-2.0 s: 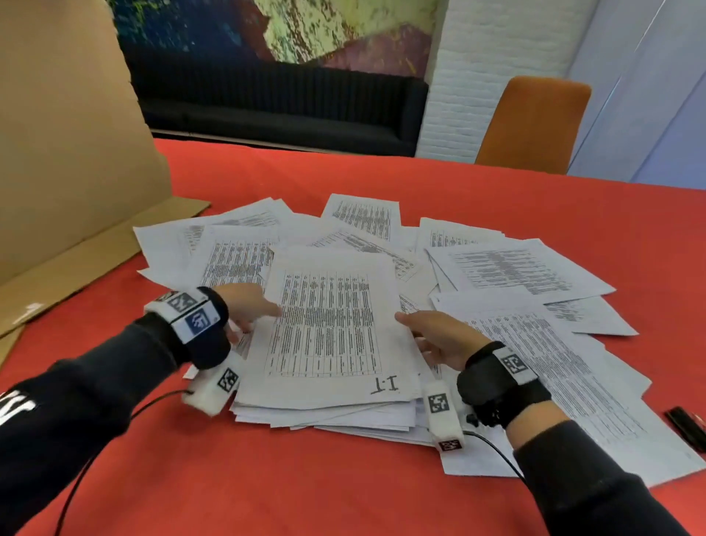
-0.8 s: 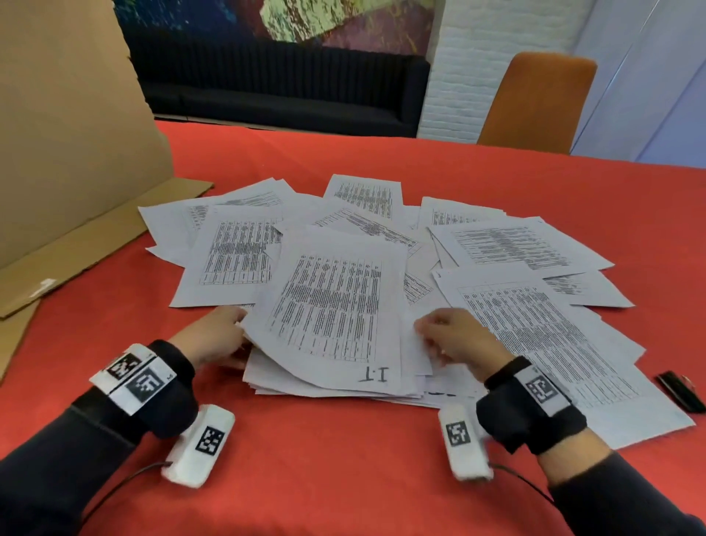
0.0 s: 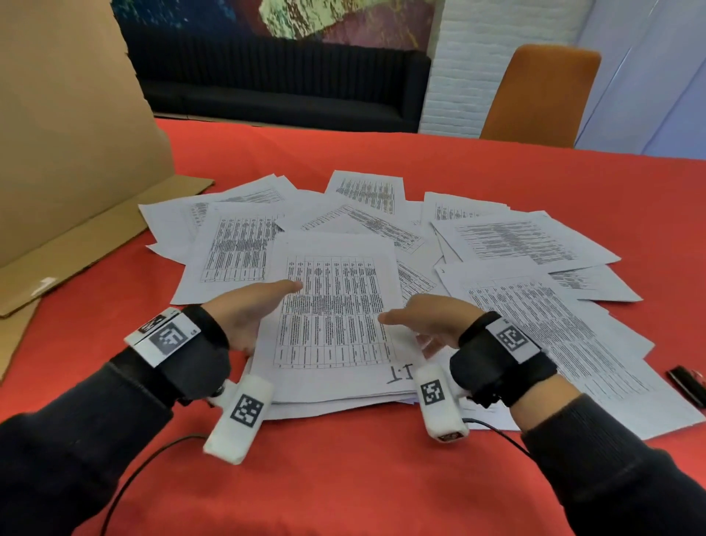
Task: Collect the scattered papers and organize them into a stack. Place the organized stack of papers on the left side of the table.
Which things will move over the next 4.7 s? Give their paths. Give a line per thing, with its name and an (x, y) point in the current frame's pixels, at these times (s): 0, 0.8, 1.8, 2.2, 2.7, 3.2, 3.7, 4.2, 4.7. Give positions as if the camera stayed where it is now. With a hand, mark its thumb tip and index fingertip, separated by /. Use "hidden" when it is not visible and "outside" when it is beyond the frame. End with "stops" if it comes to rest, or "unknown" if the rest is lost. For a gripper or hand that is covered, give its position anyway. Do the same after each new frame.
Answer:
paper stack marked I.T: (332, 313) (335, 306) (356, 198) (342, 181) (337, 190) (339, 192) (334, 150) (324, 202) (287, 240)
left hand: (306, 284)/(287, 288) (298, 296)/(287, 281) (270, 109)/(267, 76) (260, 121)/(258, 95) (293, 167)/(279, 138) (269, 140)/(272, 114) (241, 83)/(239, 60) (226, 179)/(230, 175) (205, 206)/(222, 221)
right hand: (379, 313)/(400, 314) (378, 332)/(397, 333) (416, 121)/(409, 109) (391, 119)/(386, 105) (331, 103)/outside (401, 109)/(415, 93) (393, 81)/(393, 77) (359, 206)/(363, 194) (335, 193)/(336, 193)

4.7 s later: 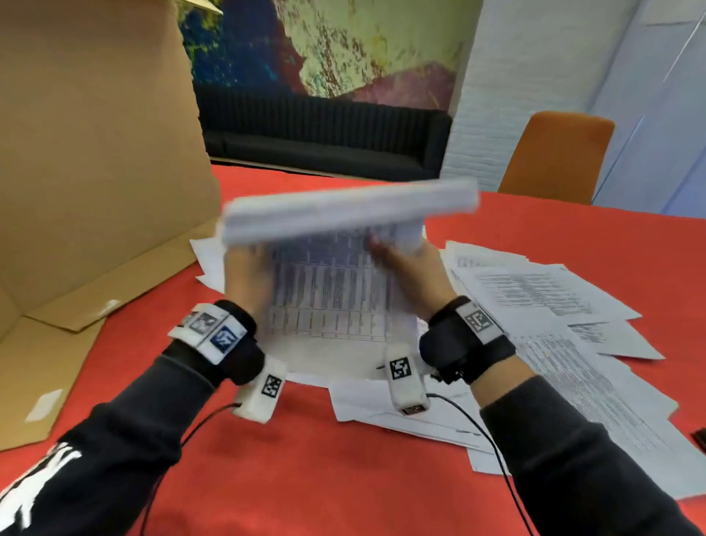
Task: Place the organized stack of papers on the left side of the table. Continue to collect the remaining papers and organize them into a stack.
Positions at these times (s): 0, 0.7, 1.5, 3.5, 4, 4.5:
paper stack marked I.T: (331, 282) (129, 378) (152, 348) stops
unmarked stack of printed papers: (273, 284) (273, 284) (255, 221) (171, 246) (264, 258) (363, 270)
loose printed sheets: (239, 247) (239, 247) hidden hidden hidden (378, 317)
left hand: (263, 249)/(276, 263) (66, 349)/(60, 362) (244, 213)/(257, 238) (196, 275)/(204, 268) unknown
right hand: (372, 244)/(373, 244) (266, 351)/(274, 301) (306, 242)/(281, 255) unknown

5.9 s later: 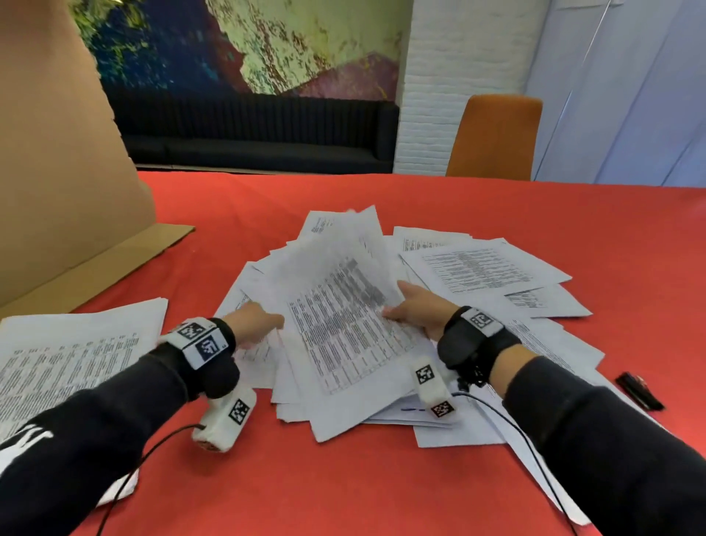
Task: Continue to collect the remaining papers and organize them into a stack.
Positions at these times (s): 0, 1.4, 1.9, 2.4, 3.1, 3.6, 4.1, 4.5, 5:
unmarked stack of printed papers: (342, 320) (311, 207) (337, 266) (352, 300) (371, 301) (373, 337) (363, 308) (363, 297) (365, 330)
small bunch of printed sheets: hidden hidden (263, 311) (278, 301) (218, 180) (355, 279) (347, 304) (337, 277) (360, 330)
left hand: (284, 321)/(272, 328) (232, 200)/(222, 184) (243, 290)/(225, 293) (282, 328)/(271, 324) (155, 161)/(155, 148) (300, 276)/(297, 277) (301, 294)/(304, 293) (310, 257)/(318, 242) (300, 308)/(294, 301)
right hand: (376, 313)/(380, 293) (348, 199)/(353, 197) unknown

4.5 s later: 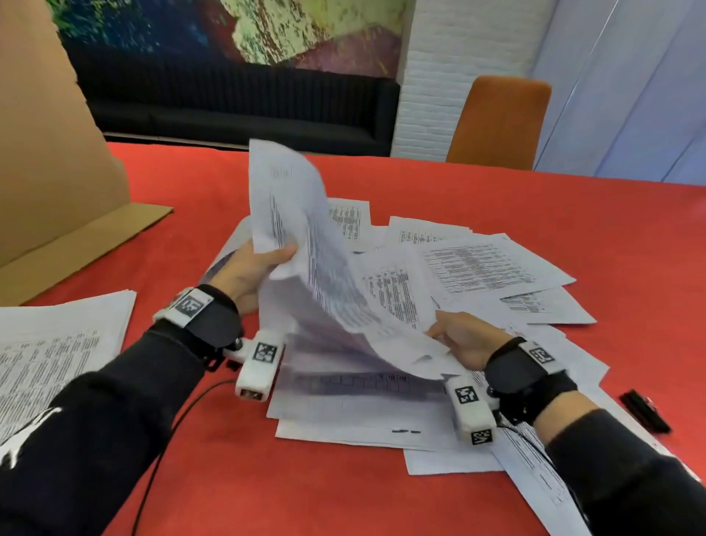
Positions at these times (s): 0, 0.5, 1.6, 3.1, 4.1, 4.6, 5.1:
unmarked stack of printed papers: (353, 298) (355, 333) (355, 329) (341, 322) (342, 328) (338, 269) (310, 337)
small bunch of printed sheets: (325, 276) (349, 333) hidden hidden hidden hidden hidden
printed sheet: (229, 254) (229, 254) (229, 254) (209, 255) (347, 336) hidden hidden
printed sheet: hidden hidden hidden (555, 382) (555, 382) (555, 382) (533, 426)
left hand: (295, 253)/(305, 236) (284, 306)/(278, 298) (279, 312)/(286, 303) (175, 273)/(166, 277) (280, 344)/(252, 328) (279, 294)/(271, 304) (253, 341)/(261, 331)
right hand: (432, 333)/(426, 334) (416, 307)/(413, 317) (416, 323)/(424, 331) (396, 335)/(409, 323) (406, 305)/(406, 323) (398, 310)/(393, 287) (436, 404)/(456, 359)

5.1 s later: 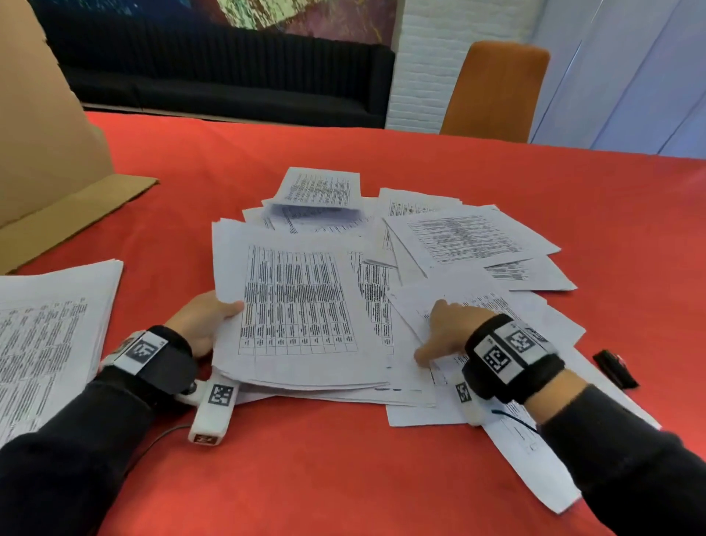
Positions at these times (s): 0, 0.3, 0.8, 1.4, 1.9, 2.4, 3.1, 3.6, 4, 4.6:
unmarked stack of printed papers: (298, 304) (298, 301) (289, 295) (279, 307) (288, 298) (300, 303) (300, 338) (280, 221) (275, 123) (283, 178)
printed sheet: (507, 381) (500, 390) (498, 400) (289, 293) (279, 286) (295, 288) hidden hidden hidden hidden
few printed sheets: (381, 309) (381, 309) (381, 309) (381, 309) (381, 309) (380, 289) (326, 222) hidden hidden hidden
left hand: (241, 308)/(249, 299) (235, 302)/(246, 290) (228, 299)/(241, 285) (225, 293)/(243, 283) (247, 314)/(256, 287) (249, 317)/(263, 292) (231, 287)/(253, 290) (219, 248)/(208, 217) (167, 95)/(168, 81) (191, 117)/(179, 78)
right hand: (418, 364)/(439, 323) (419, 308)/(415, 288) (419, 338)/(433, 335) (241, 232)/(244, 238) (380, 273)/(407, 275) (369, 310)/(397, 282) (371, 230)/(387, 217) (338, 229)/(358, 236) (339, 105)/(338, 91) (323, 131)/(331, 119)

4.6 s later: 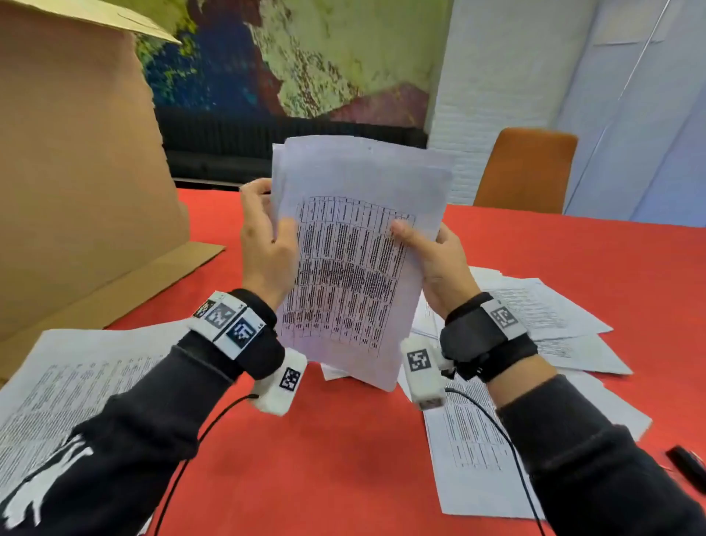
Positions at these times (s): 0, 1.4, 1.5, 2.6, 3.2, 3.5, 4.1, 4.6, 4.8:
unmarked stack of printed papers: (351, 263) (353, 253) (350, 242) (354, 347) (350, 362) (353, 356) (355, 346) (349, 355) (351, 355)
printed sheet: (529, 307) (529, 307) (529, 307) (513, 305) (346, 333) (353, 337) (355, 339) hidden hidden
printed sheet: hidden hidden hidden hidden (462, 303) (462, 303) (394, 215) (348, 340) (350, 338)
left hand: (286, 218)/(283, 192) (292, 244)/(299, 228) (285, 240)/(290, 234) (310, 345)/(313, 343) (309, 346)/(317, 352) (308, 336)/(312, 343) (312, 344)/(314, 342) (318, 343)/(317, 347) (318, 345)/(317, 348)
right hand: (387, 226)/(391, 214) (388, 250)/(386, 247) (386, 235)/(385, 232) (453, 318)/(446, 314) (411, 367)/(372, 373) (437, 370)/(374, 370) (478, 261)/(443, 230) (424, 419)/(411, 397) (400, 381)/(394, 378)

